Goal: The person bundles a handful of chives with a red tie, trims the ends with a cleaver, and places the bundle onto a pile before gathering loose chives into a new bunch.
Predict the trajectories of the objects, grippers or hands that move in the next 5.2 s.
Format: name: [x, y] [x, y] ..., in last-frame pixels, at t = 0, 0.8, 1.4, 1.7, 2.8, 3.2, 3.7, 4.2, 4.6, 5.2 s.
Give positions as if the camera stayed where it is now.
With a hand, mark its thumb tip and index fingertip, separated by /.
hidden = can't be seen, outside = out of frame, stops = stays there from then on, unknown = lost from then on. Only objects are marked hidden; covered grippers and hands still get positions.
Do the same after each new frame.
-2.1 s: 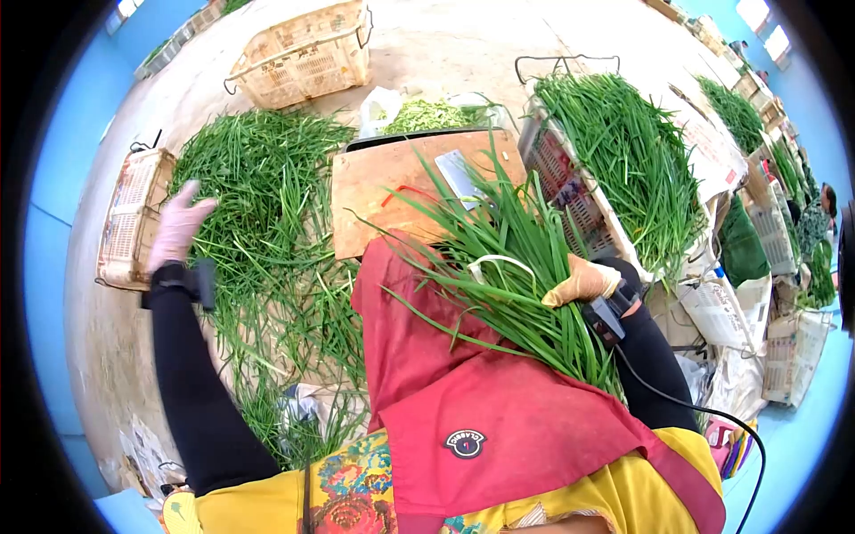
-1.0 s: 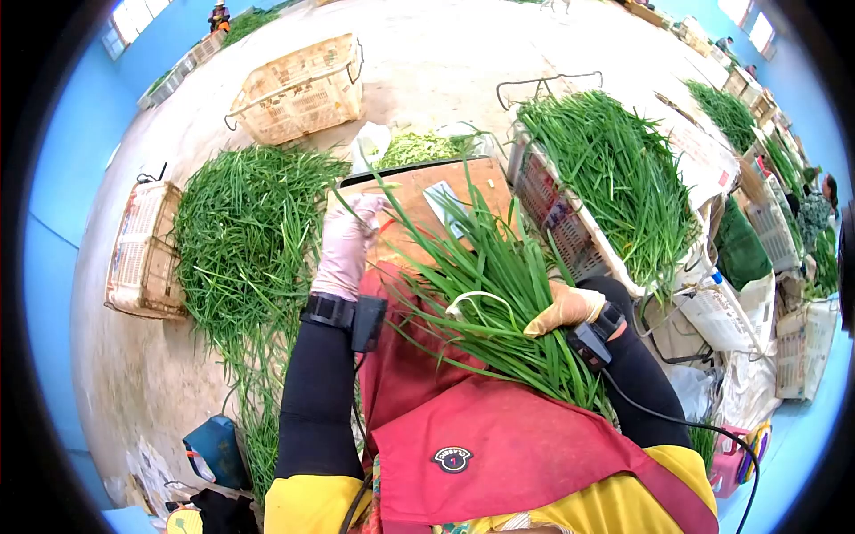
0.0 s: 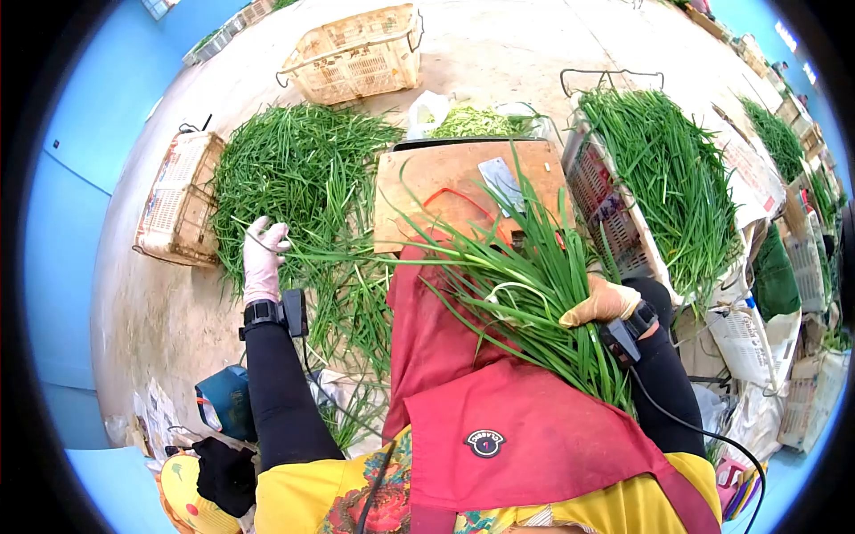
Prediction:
bunch of green chives: [537, 296] [532, 296] [527, 301] [529, 310] [526, 319] [538, 316] [535, 320] [540, 316] [542, 313] [543, 309]
left hand: [277, 218]/[271, 210] [447, 264]/[439, 266] [456, 276]/[455, 270] [277, 208]/[264, 195] [459, 358]/[452, 372] [482, 316]/[483, 304] [393, 288]/[394, 286] [437, 298]/[430, 275] [503, 342]/[493, 332] [303, 219]/[276, 204]
right hand: [562, 322]/[545, 286] [556, 331]/[538, 295] [552, 333]/[533, 291] [555, 329]/[538, 285] [546, 334]/[529, 300] [551, 335]/[533, 296] [552, 337]/[530, 290] [556, 331]/[535, 291] [556, 335]/[535, 289] [564, 330]/[543, 289]

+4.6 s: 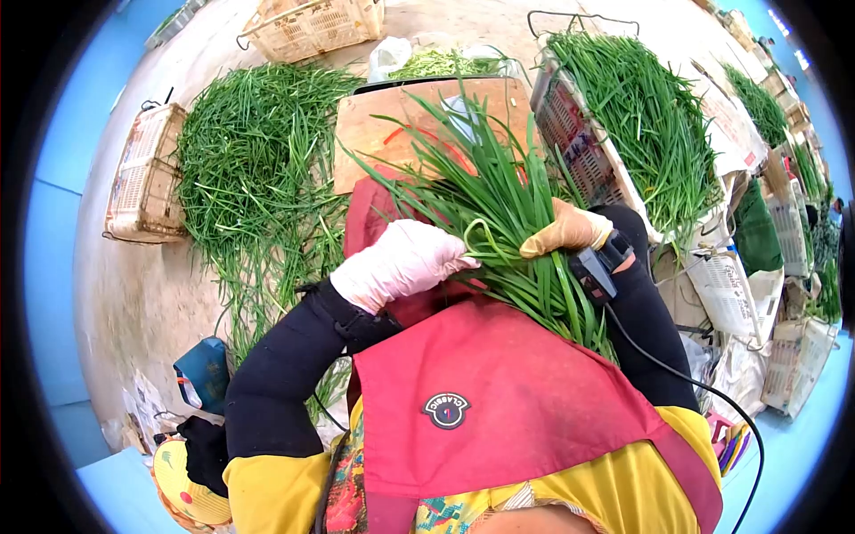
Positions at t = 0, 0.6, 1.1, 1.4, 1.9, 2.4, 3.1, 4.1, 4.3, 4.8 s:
bunch of green chives: [508, 230] [509, 226] [511, 217] [511, 218] [512, 227] [515, 224] [499, 219] outside [442, 36] [458, 12]
left hand: [466, 264]/[455, 255] [253, 154]/[228, 145] [491, 259]/[478, 252] [445, 239]/[432, 239] [267, 141]/[265, 148] [329, 125]/[326, 148] [477, 243]/[486, 249] [454, 2]/outside [455, 57]/[449, 36] [470, 23]/[464, 10]
right hand: [524, 252]/[499, 206] [534, 247]/[508, 206] [532, 246]/[507, 202] [534, 250]/[503, 206] [541, 246]/[514, 201] [540, 244]/[516, 206] [518, 244]/[501, 210] [428, 27]/[425, 3] [441, 58]/[424, 50] [454, 32]/[454, 16]

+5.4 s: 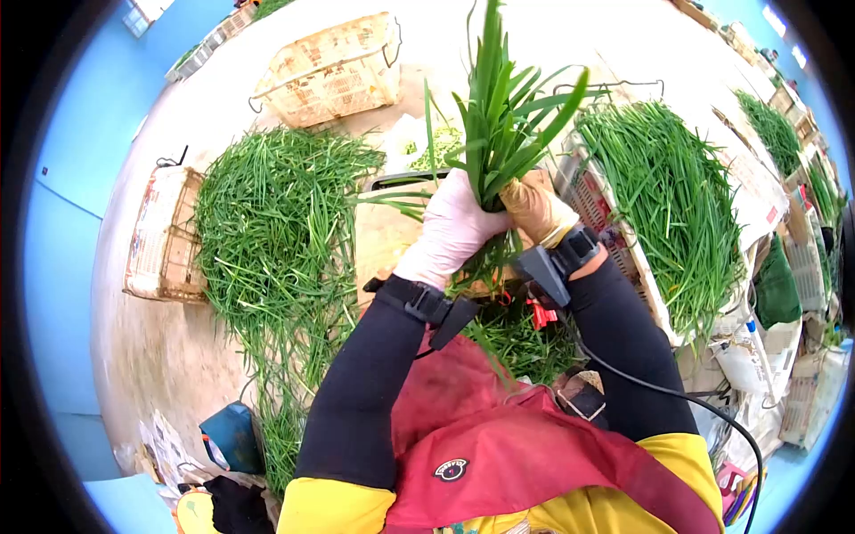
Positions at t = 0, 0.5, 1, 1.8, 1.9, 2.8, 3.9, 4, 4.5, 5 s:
bunch of green chives: [497, 160] [445, 168] [490, 158] [484, 187] [488, 182] [456, 175] [419, 192] [423, 190] [476, 246] [374, 329]
left hand: [514, 212]/[502, 162] [464, 168]/[453, 144] [487, 191]/[476, 149] [367, 186]/[338, 148] [301, 218]/[275, 179] [475, 236]/[470, 177] [450, 201]/[441, 184] [458, 205]/[452, 192] [555, 268]/[554, 207] [150, 221]/[196, 204]
right hand: [489, 174]/[471, 152] [509, 355]/[515, 305] [465, 204]/[450, 178] [447, 213]/[453, 190] [452, 211]/[460, 183] [431, 210]/[430, 181] [486, 296]/[497, 253] [476, 286]/[502, 215] [500, 319]/[475, 263] [562, 354]/[558, 346]

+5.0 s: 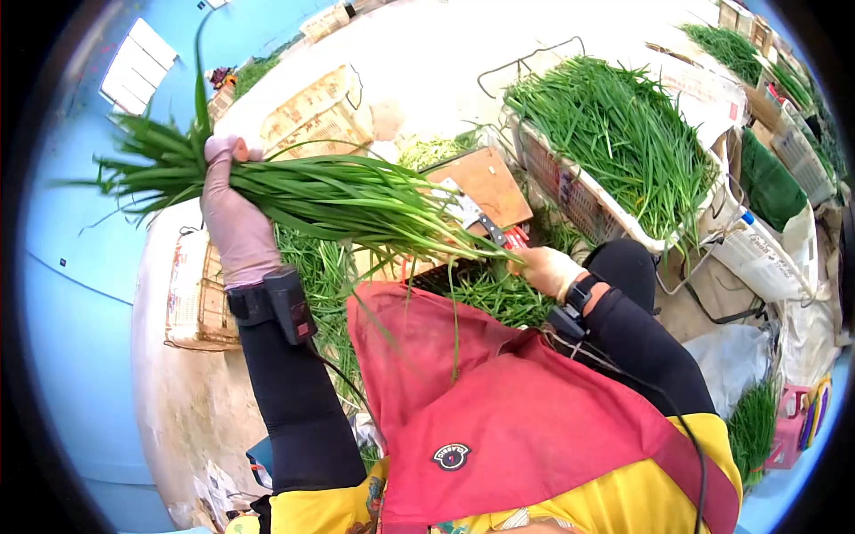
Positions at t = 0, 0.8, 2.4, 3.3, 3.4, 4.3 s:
bunch of green chives: [301, 191] [374, 269] [365, 303] [367, 309] [385, 302] [374, 310]
left hand: [217, 139]/[231, 138] [253, 276]/[269, 272] [294, 328]/[302, 329] [304, 328]/[305, 327] [314, 322]/[315, 314] [299, 330]/[305, 331]
right hand: [515, 265]/[514, 263] [498, 226]/[465, 212] [437, 262]/[438, 254] [418, 320]/[418, 313] [417, 321]/[420, 315] [455, 293]/[455, 284]

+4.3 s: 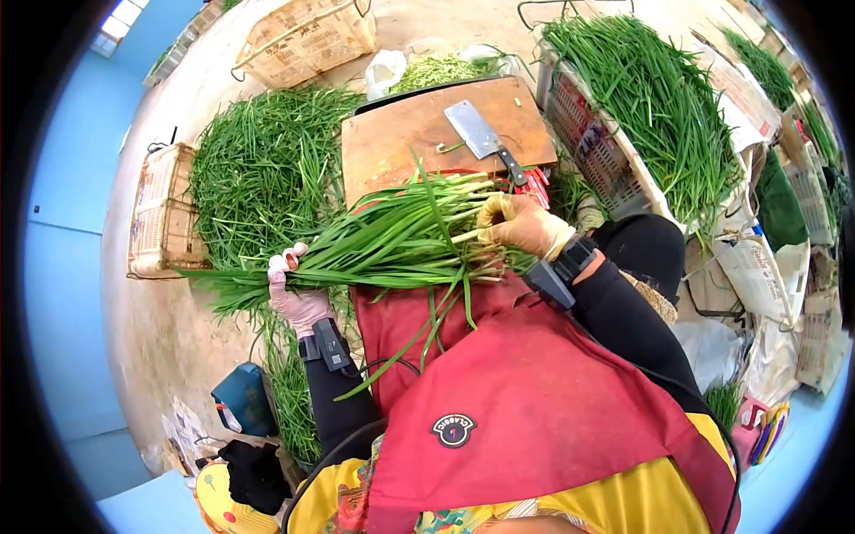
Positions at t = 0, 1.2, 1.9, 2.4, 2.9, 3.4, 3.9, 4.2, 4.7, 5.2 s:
bunch of green chives: [374, 246] [373, 242] [380, 241] [380, 244] [381, 243] [377, 243] [371, 248] [379, 243] [358, 276] [356, 275]
left hand: [276, 269]/[283, 270] [277, 268]/[285, 274] [278, 279]/[287, 287] [277, 283]/[286, 289] [278, 284]/[288, 287] [282, 283]/[287, 290] [274, 285]/[282, 289] [277, 281]/[286, 285] [245, 289]/[255, 297] [247, 294]/[259, 298]
right hand: [480, 237]/[481, 226] [423, 239]/[436, 226] [501, 240]/[513, 200] [534, 227]/[535, 227] [511, 253]/[491, 219] [477, 222]/[482, 224] [513, 222]/[519, 220] [534, 202]/[530, 180] [497, 194]/[488, 204] [434, 205]/[432, 196]

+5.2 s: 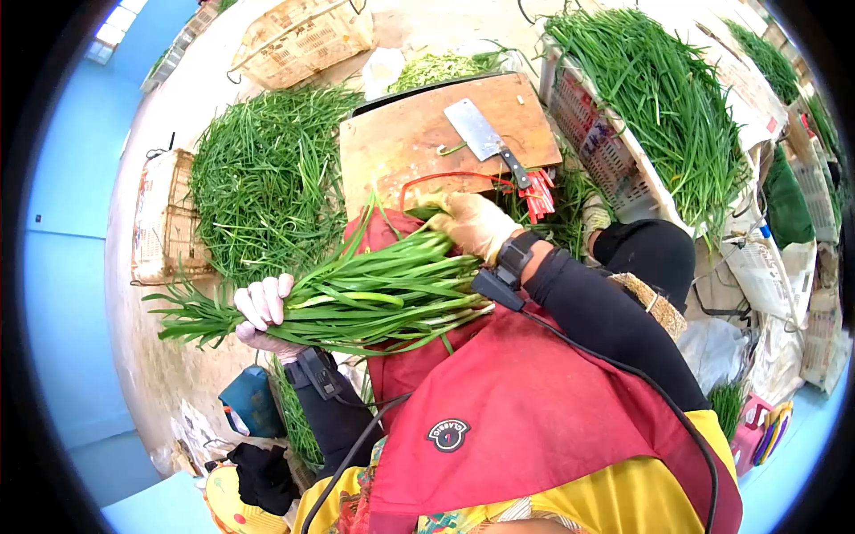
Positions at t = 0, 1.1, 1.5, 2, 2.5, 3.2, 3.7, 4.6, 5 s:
bunch of green chives: [354, 296] [354, 300] [355, 301] [342, 307] [336, 311] [348, 312] [304, 239] [405, 268] [371, 272]
left hand: [245, 322]/[258, 323] [245, 332]/[256, 331] [246, 332]/[257, 331] [246, 331]/[257, 331] [244, 336]/[253, 333] [243, 337]/[255, 337] [202, 154]/[233, 157] [261, 271]/[281, 233] [269, 303]/[278, 288]
right hand: [434, 217]/[432, 207] [530, 236]/[531, 233] [484, 267]/[466, 235] [515, 228]/[512, 214] [452, 214]/[453, 213] [455, 250]/[450, 241] [533, 209]/[529, 187] [500, 250]/[471, 213] [491, 255]/[485, 246]

